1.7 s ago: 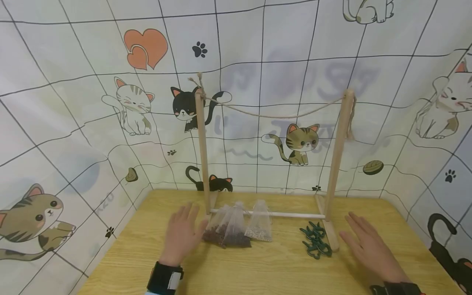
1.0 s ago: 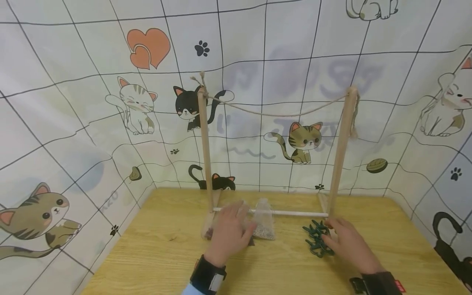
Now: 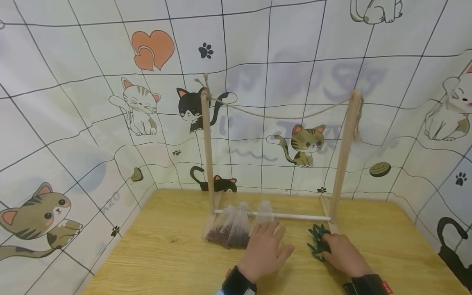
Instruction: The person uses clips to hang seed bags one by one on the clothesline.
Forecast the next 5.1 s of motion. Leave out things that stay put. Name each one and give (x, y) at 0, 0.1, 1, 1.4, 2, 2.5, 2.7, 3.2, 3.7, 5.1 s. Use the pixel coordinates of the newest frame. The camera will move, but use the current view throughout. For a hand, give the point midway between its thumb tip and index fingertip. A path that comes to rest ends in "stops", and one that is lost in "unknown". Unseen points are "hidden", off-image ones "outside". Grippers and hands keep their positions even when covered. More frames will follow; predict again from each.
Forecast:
mesh bag of pale seeds: (265, 215) (265, 215) (265, 215) (265, 215) (265, 215) (265, 215) (265, 215) (265, 215) (269, 227) (284, 214)
green plastic clip: hidden hidden (314, 230) (293, 235) (289, 236) (290, 238) (292, 239) (298, 239) (297, 240) (309, 222)
left hand: (292, 237) (291, 237) (290, 233) (295, 237) (296, 240) (297, 242) (294, 241) (270, 208) (267, 213) (292, 200)
right hand: (325, 251) (325, 251) (318, 232) (300, 234) (297, 234) (297, 235) (298, 236) (299, 237) (299, 237) (318, 219)

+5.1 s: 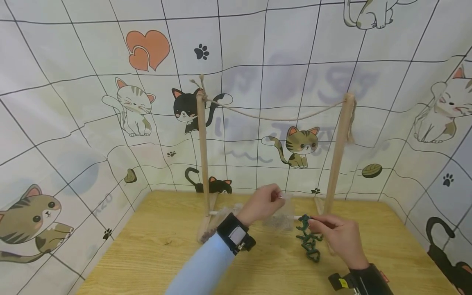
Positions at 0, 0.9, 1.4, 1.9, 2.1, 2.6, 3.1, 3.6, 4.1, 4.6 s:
mesh bag of pale seeds: (280, 215) (310, 157) (317, 147) (321, 141) (321, 144) (322, 149) (311, 148) stops
green plastic clip: (304, 223) (337, 131) (340, 102) (330, 109) (330, 112) (328, 114) (318, 121) stops
left hand: (286, 201) (316, 144) (322, 127) (327, 115) (328, 115) (326, 123) (298, 134) (278, 157) (267, 188) (264, 213)
right hand: (312, 220) (352, 126) (350, 92) (336, 97) (333, 101) (328, 106) (340, 123) (347, 165) (331, 202) (321, 220)

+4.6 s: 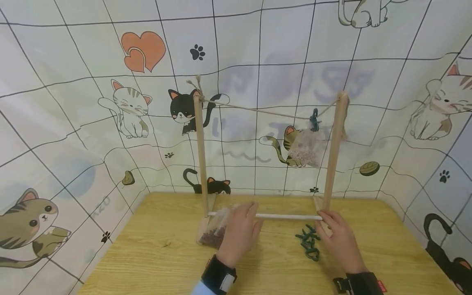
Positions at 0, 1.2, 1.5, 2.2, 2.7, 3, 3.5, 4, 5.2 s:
green plastic clip: (306, 238) (306, 238) (307, 238) (277, 224) (274, 224) (277, 233) (279, 237) (284, 235) (287, 240)
left hand: (263, 212) (268, 228) (268, 229) (282, 226) (282, 229) (283, 236) (284, 241) (267, 223) (239, 214)
right hand: (319, 218) (311, 245) (313, 246) (285, 231) (284, 232) (289, 229) (288, 233) (292, 231) (296, 233)

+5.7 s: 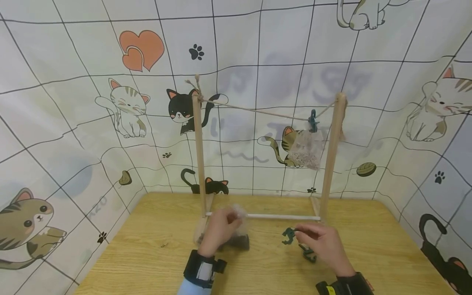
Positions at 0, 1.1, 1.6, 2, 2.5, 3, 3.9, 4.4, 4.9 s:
mesh bag of black seeds: (237, 231) (268, 180) (275, 155) (276, 149) (278, 147) (277, 149) (281, 153) stops
green plastic clip: (288, 236) (303, 145) (298, 114) (293, 116) (290, 118) (288, 123) (288, 127) stops
left hand: (244, 219) (277, 164) (284, 136) (284, 127) (287, 123) (286, 125) (283, 132) (254, 144) (240, 174)
right hand: (298, 231) (317, 144) (310, 107) (301, 105) (297, 106) (293, 110) (293, 110) (335, 130) (334, 174)

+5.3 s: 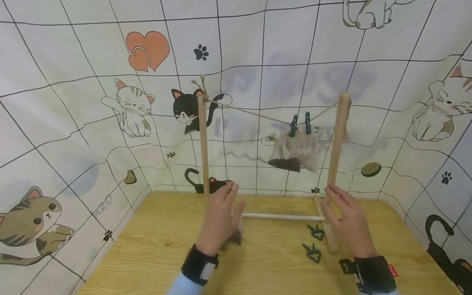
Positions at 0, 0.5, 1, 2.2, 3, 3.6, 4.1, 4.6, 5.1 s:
green plastic clip: (313, 253) (313, 253) (313, 253) hidden (286, 233) (280, 232) (277, 235) (282, 236) (283, 241)
left hand: (244, 194) (244, 211) (257, 221) (295, 254) (290, 235) (288, 236) (282, 237) (268, 226) (243, 211)
right hand: (328, 197) (321, 216) (315, 224) (312, 253) (292, 228) (289, 231) (287, 232) (288, 234) (289, 237)

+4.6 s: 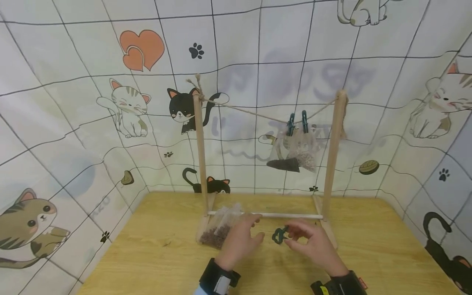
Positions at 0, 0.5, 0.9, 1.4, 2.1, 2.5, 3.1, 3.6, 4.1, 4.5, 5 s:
mesh bag of reddish-brown seeds: (228, 223) (228, 223) (231, 229) (230, 228) (234, 207) (241, 181) (255, 153) (259, 146) (260, 146) (262, 146) (265, 149)
green plastic clip: (280, 235) (281, 240) (281, 242) (281, 242) (292, 199) (292, 156) (280, 115) (272, 120) (268, 124) (269, 122) (269, 126)
left hand: (266, 225) (241, 210) (240, 215) (240, 211) (244, 193) (253, 166) (262, 133) (265, 125) (266, 126) (266, 128) (259, 133)
right hand: (286, 233) (287, 237) (287, 239) (288, 239) (305, 199) (307, 152) (289, 106) (280, 109) (275, 114) (271, 119) (294, 107)

